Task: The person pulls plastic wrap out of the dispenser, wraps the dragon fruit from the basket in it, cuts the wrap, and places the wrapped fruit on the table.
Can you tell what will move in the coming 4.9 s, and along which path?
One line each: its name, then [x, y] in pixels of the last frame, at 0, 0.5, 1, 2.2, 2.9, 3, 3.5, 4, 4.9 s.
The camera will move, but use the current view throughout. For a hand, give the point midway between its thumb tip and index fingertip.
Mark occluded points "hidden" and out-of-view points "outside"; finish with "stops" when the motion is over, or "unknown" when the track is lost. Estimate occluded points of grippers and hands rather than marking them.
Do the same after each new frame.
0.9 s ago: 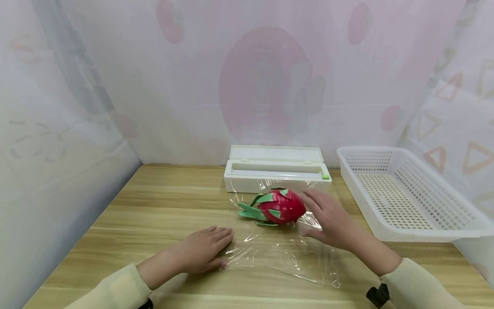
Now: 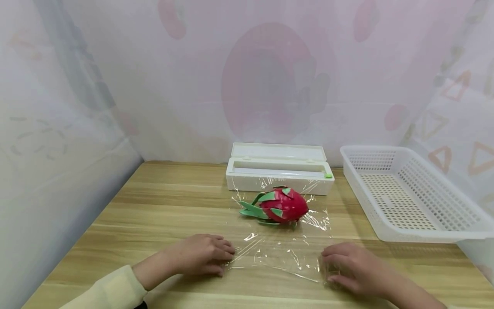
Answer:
clear plastic wrap sheet: [281, 237] [281, 236] [281, 236] [281, 227] [282, 214] [281, 213] [280, 206] [280, 204] [279, 203]
left hand: [224, 265] [222, 267] [223, 265] [220, 241] [221, 219] [221, 216] [222, 205] [222, 198] [224, 191]
right hand: [317, 271] [323, 282] [323, 281] [331, 252] [332, 218] [332, 215] [327, 202] [325, 197] [319, 191]

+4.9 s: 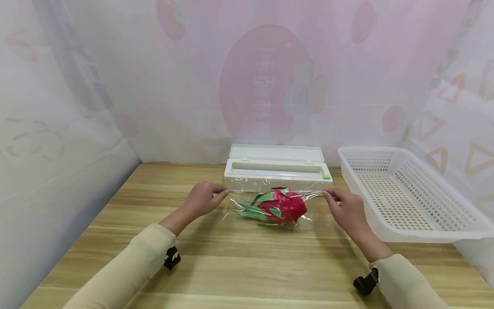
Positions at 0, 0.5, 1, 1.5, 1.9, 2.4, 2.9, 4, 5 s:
left hand: [223, 192] [224, 188] [251, 212] [253, 214] [252, 211] [252, 209] [253, 208] [256, 208] [254, 204]
right hand: [317, 192] [317, 192] [317, 192] [317, 191] [303, 197] [288, 207] [286, 209] [277, 198] [278, 201]

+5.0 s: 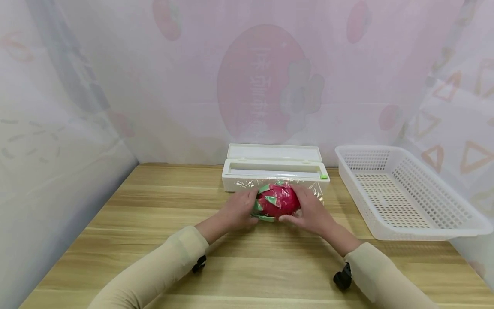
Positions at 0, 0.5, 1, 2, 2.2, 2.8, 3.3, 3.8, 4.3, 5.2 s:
red dragon fruit with green leaves: [276, 202] [275, 200] [275, 199] [277, 200] [276, 201] [277, 207] [276, 210] [276, 212] [275, 211] [271, 212]
left hand: [252, 204] [252, 202] [255, 201] [254, 199] [254, 201] [254, 206] [252, 211] stops
right hand: [276, 201] [279, 203] [277, 199] [282, 200] [282, 202] [281, 208] [280, 211] [279, 212] [279, 211] [277, 207]

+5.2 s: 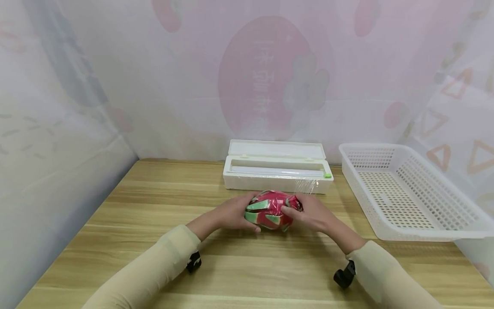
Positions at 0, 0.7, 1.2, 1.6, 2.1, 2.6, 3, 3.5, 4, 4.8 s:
red dragon fruit with green leaves: [272, 210] [268, 204] [267, 202] [268, 201] [268, 202] stops
left hand: [255, 211] [248, 206] [252, 201] stops
right hand: [279, 205] [273, 199] [270, 195] [274, 189] [269, 195] [270, 199] [272, 199] [272, 198] [272, 199] [271, 195]

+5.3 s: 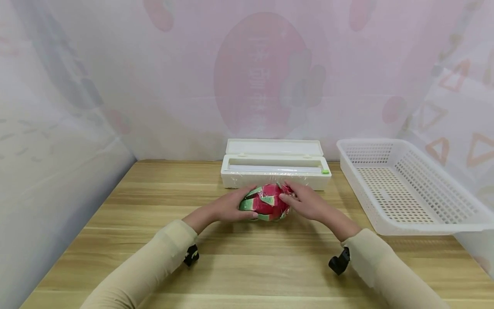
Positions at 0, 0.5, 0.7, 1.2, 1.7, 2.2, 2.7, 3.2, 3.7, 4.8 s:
left hand: [252, 199] [251, 194] [253, 189] [268, 173] [287, 167] [298, 166] [302, 167] [307, 167] [314, 170] [311, 170]
right hand: [274, 187] [276, 186] [280, 183] [304, 165] [311, 168] [308, 171] [310, 170] [310, 171] [312, 172] [316, 174]

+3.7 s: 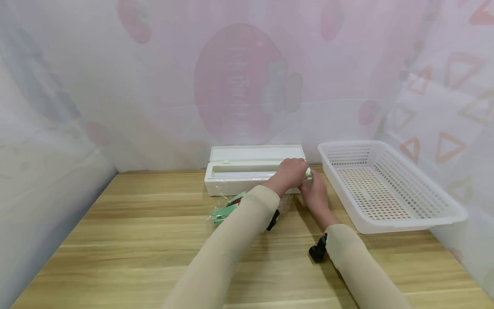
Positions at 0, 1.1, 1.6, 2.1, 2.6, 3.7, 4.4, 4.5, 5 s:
small green slide cutter: [309, 177] [307, 177] hidden hidden hidden hidden [270, 176] [269, 176] [265, 175]
left hand: [298, 173] [295, 173] [296, 174] [295, 174] [289, 175] [276, 173] [257, 175] stops

